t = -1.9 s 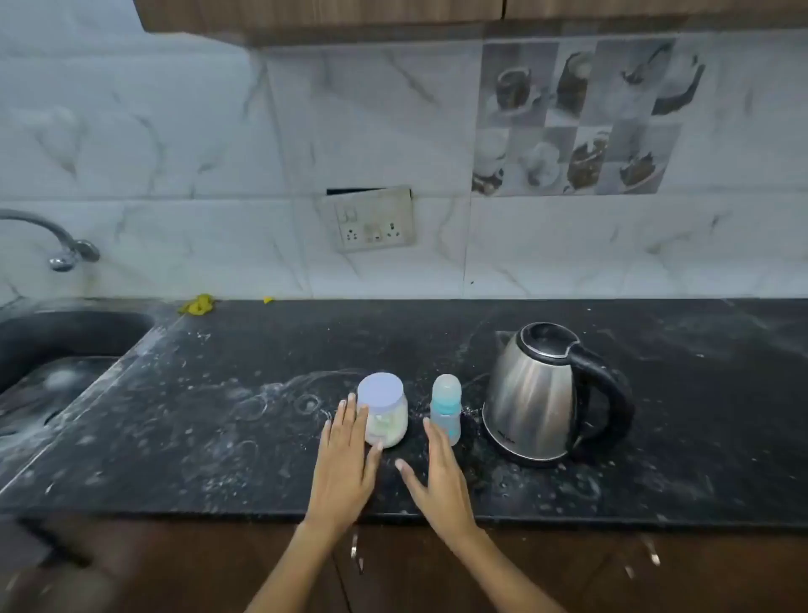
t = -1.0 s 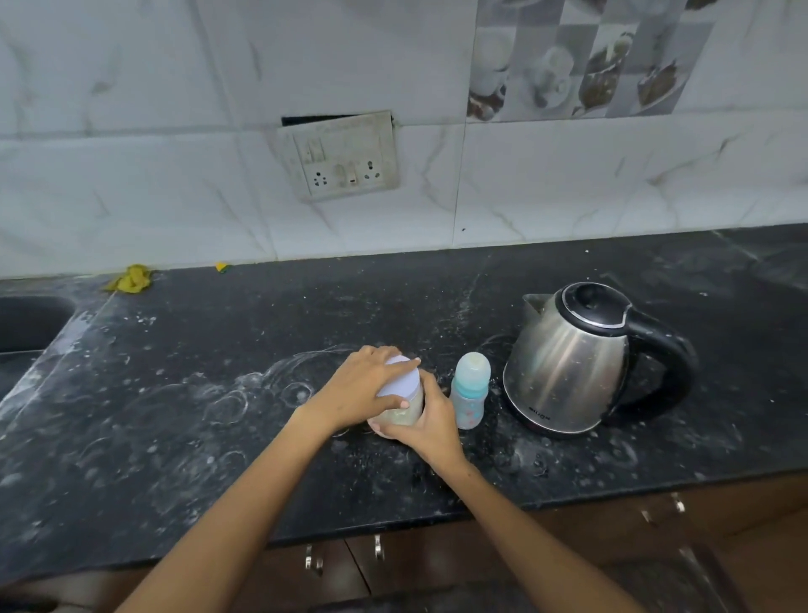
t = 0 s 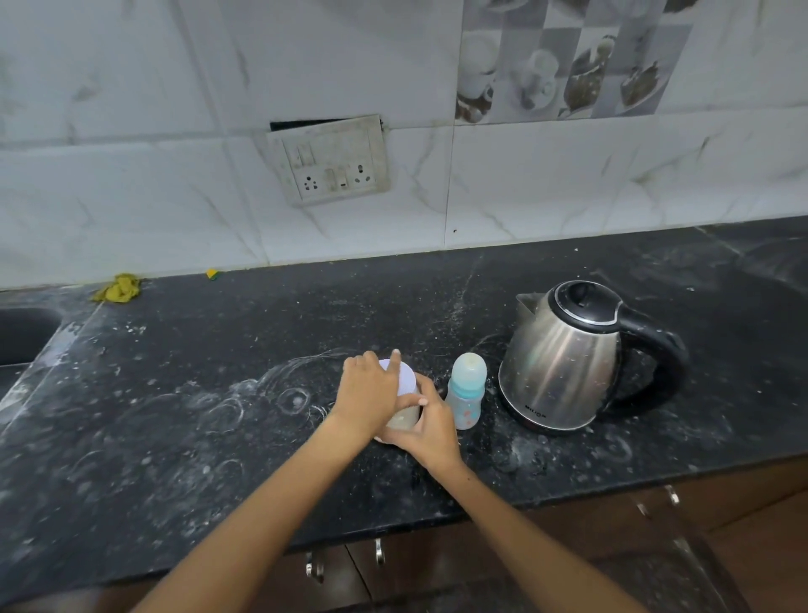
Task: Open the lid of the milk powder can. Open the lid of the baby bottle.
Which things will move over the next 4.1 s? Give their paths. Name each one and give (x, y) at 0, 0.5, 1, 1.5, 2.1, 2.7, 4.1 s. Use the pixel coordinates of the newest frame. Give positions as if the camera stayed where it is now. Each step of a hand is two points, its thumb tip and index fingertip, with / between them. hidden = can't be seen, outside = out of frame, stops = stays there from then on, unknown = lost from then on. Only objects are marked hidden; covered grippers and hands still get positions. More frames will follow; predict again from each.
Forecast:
lavender jar lid: (395, 379) (391, 385) (393, 383) (338, 417) (344, 470) (332, 473) (332, 473)
clear milk powder jar: (401, 412) (392, 413) (390, 416) (390, 403) stops
left hand: (423, 392)/(393, 341) (377, 406)/(417, 361) (391, 408)/(408, 358) (360, 450)/(332, 396) (364, 487)/(329, 431) (461, 397)/(453, 347) (493, 385)/(475, 336)
right hand: (369, 432)/(401, 378) (374, 431)/(403, 380) (374, 433)/(402, 381) (366, 439)/(411, 376) (420, 449)/(428, 418) (450, 412)/(470, 379) (451, 405)/(481, 380)

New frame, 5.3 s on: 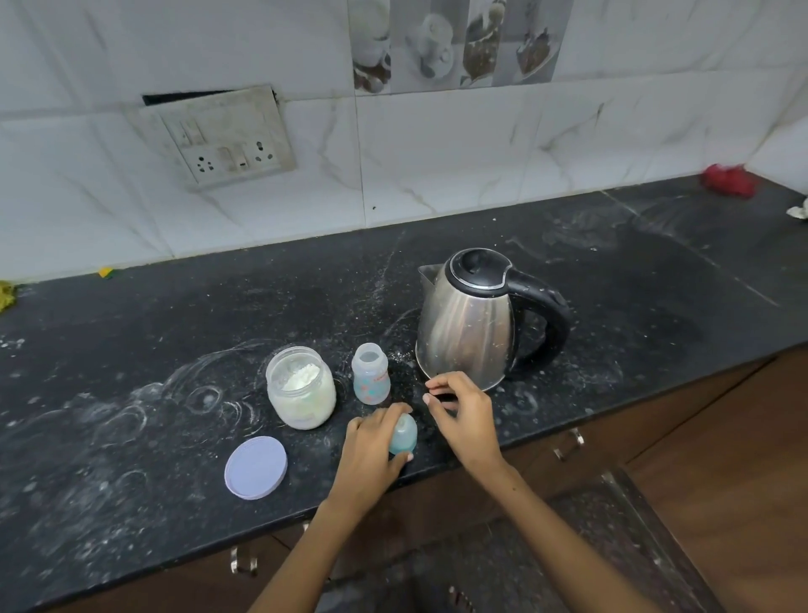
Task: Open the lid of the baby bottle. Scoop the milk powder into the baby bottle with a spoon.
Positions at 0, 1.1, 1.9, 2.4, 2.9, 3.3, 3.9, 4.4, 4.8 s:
clear milk powder jar: (300, 389) (312, 393) (313, 397) (311, 398) (314, 389) (307, 386) (316, 390) (322, 391) (323, 387)
small mint plastic scoop: hidden (306, 393) (314, 397) (321, 389) (329, 381) (324, 377) (322, 388) (329, 389) (343, 382)
left hand: (412, 458)/(409, 411) (335, 414)/(297, 366) (338, 418)/(301, 365) (340, 421)/(305, 370) (337, 417)/(299, 364) (331, 412)/(293, 364) (338, 418)/(307, 362) stops
right hand: (426, 397)/(428, 387) (310, 381)/(306, 373) (348, 370)/(339, 386) (332, 402)/(320, 413) (350, 381)/(344, 372) (356, 375)/(348, 368) (351, 391)/(347, 401) (340, 389)/(337, 382) (365, 383)/(366, 377)

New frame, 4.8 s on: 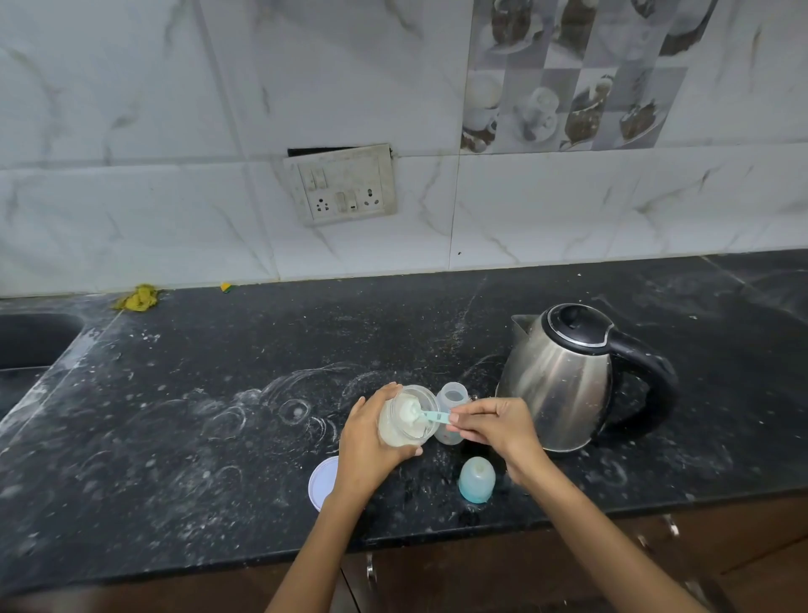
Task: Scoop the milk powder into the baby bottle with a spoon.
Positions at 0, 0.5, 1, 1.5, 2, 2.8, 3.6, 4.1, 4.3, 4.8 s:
clear milk powder jar: (407, 418) (403, 417) (392, 423) stops
clear baby bottle: (451, 416) (451, 416) (451, 416) (451, 416) (482, 399) (485, 399) (477, 399) stops
small mint plastic scoop: (429, 416) (427, 416) (407, 403) (481, 387) (490, 391) (491, 396) (478, 386) (482, 384) stops
left hand: (424, 453)/(403, 390) (422, 452)/(398, 390) (416, 443)/(372, 385) (477, 434)/(434, 372) (476, 418)/(430, 367) (477, 424)/(452, 370) (481, 419)/(465, 381) stops
right hand: (451, 421)/(452, 415) (450, 431)/(451, 423) (432, 414)/(432, 408) (507, 403)/(507, 397) (513, 404)/(514, 400) (509, 399)/(502, 391) (505, 398)/(491, 383) (507, 403)/(496, 390) (509, 400)/(499, 391) (510, 390)/(501, 381)

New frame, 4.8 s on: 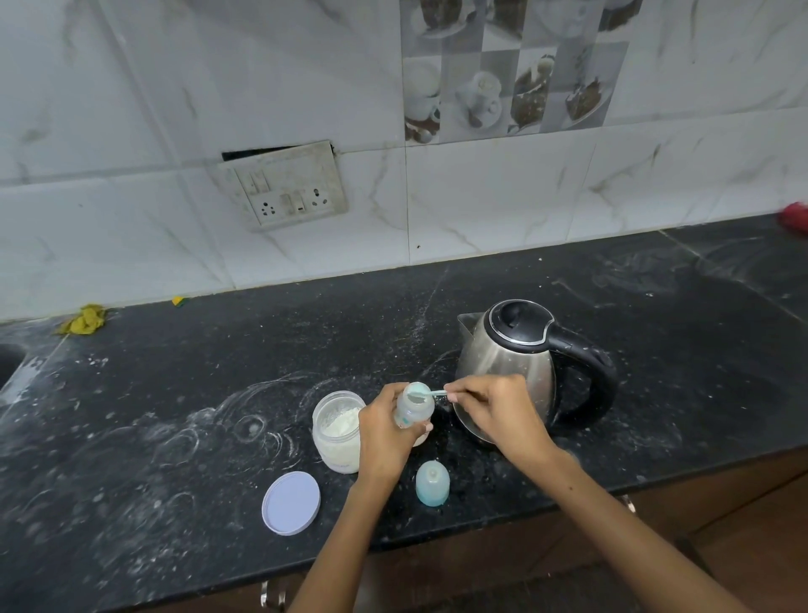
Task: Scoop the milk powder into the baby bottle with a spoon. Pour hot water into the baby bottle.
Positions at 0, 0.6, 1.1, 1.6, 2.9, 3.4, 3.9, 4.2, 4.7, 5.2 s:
clear baby bottle: (414, 412) (417, 411) (418, 421) (416, 429) (422, 420) (434, 407) stops
small mint plastic scoop: (429, 393) (430, 393) (447, 390) (410, 388) hidden hidden hidden hidden hidden hidden
steel electric kettle: (510, 369) (510, 369) (510, 369) (510, 369) (510, 369) (511, 375) (515, 375) (532, 377) (539, 372) (542, 367)
left hand: (431, 427)/(416, 391) (434, 425)/(416, 389) (434, 432)/(417, 402) (373, 442)/(359, 419) (445, 440)/(409, 395) (453, 409)/(429, 385) (454, 404)/(435, 376) (453, 409)/(440, 377) (456, 418)/(443, 383) (459, 423)/(445, 381)
right hand: (454, 395)/(445, 386) (456, 407)/(445, 396) (469, 398)/(468, 398) (437, 397)/(434, 395) (498, 408)/(488, 412) (572, 367)/(583, 335) (558, 341)/(565, 307) (549, 329)/(543, 292) (522, 327)/(503, 295) (509, 333)/(485, 303)

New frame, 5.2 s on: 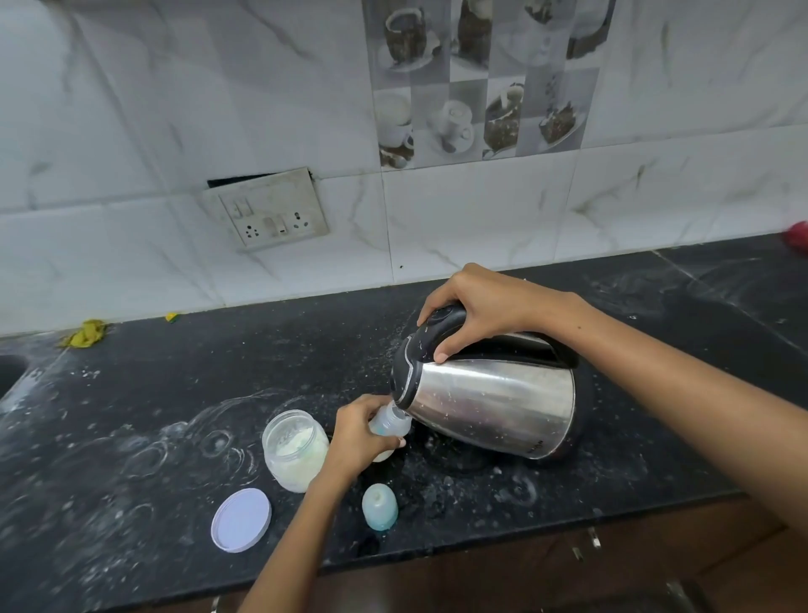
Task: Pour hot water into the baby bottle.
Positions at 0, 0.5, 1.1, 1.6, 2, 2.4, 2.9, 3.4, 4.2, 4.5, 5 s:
clear baby bottle: (388, 428) (391, 429) (394, 431) (394, 433) (394, 432) (395, 431) (396, 432) (397, 434) stops
left hand: (406, 446)/(397, 403) (408, 447)/(399, 411) (407, 448)/(402, 413) (407, 450)/(402, 414) (407, 448)/(404, 414) (406, 450)/(403, 414) (407, 451)/(402, 415) (408, 452)/(407, 415) stops
right hand: (430, 359)/(416, 328) (425, 353)/(413, 325) (424, 347)/(414, 323) (421, 347)/(413, 323) (422, 348)/(416, 325) (420, 345)/(418, 322) (423, 353)/(423, 330) (422, 352)/(424, 329) (416, 351)/(417, 329) stops

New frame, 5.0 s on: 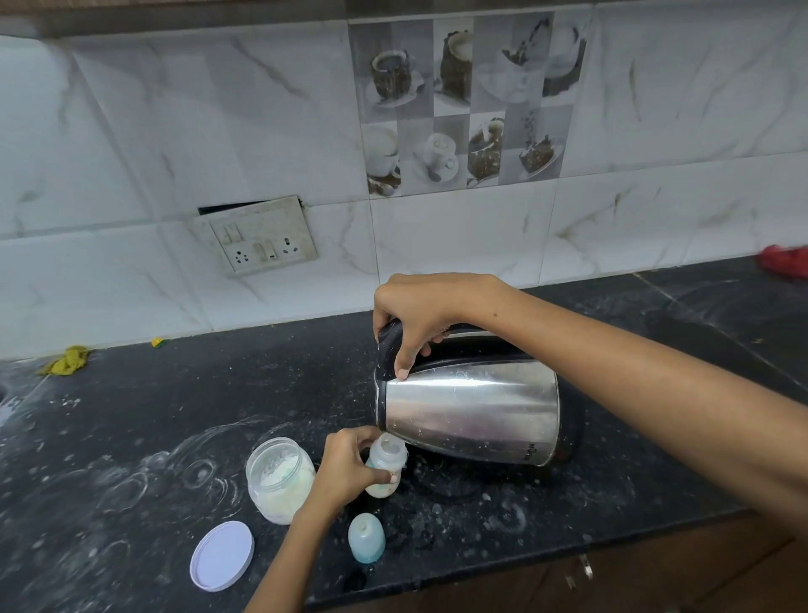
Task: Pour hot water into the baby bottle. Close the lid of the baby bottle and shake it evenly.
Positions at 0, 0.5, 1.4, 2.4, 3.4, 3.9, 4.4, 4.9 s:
clear baby bottle: (386, 465) (386, 464) (377, 458) (372, 471) (363, 479) (360, 498) (360, 508) (361, 508)
teal baby bottle cap: (366, 537) (366, 537) (366, 537) (366, 537) (369, 529) (374, 464) (359, 478) (361, 472)
steel electric kettle: (470, 401) (467, 400) (467, 416) (457, 431) stops
left hand: (396, 484)/(393, 447) (395, 484)/(392, 443) (389, 470)/(377, 431) (386, 483)/(370, 448) (376, 496)/(359, 461) (381, 506)/(358, 470) stops
right hand: (398, 374)/(400, 349) (395, 374)/(401, 349) (428, 371)/(418, 343) (503, 418)/(513, 388) (358, 552)/(380, 522) (373, 474)/(375, 437) (367, 494)/(336, 467) (349, 503)/(358, 430)

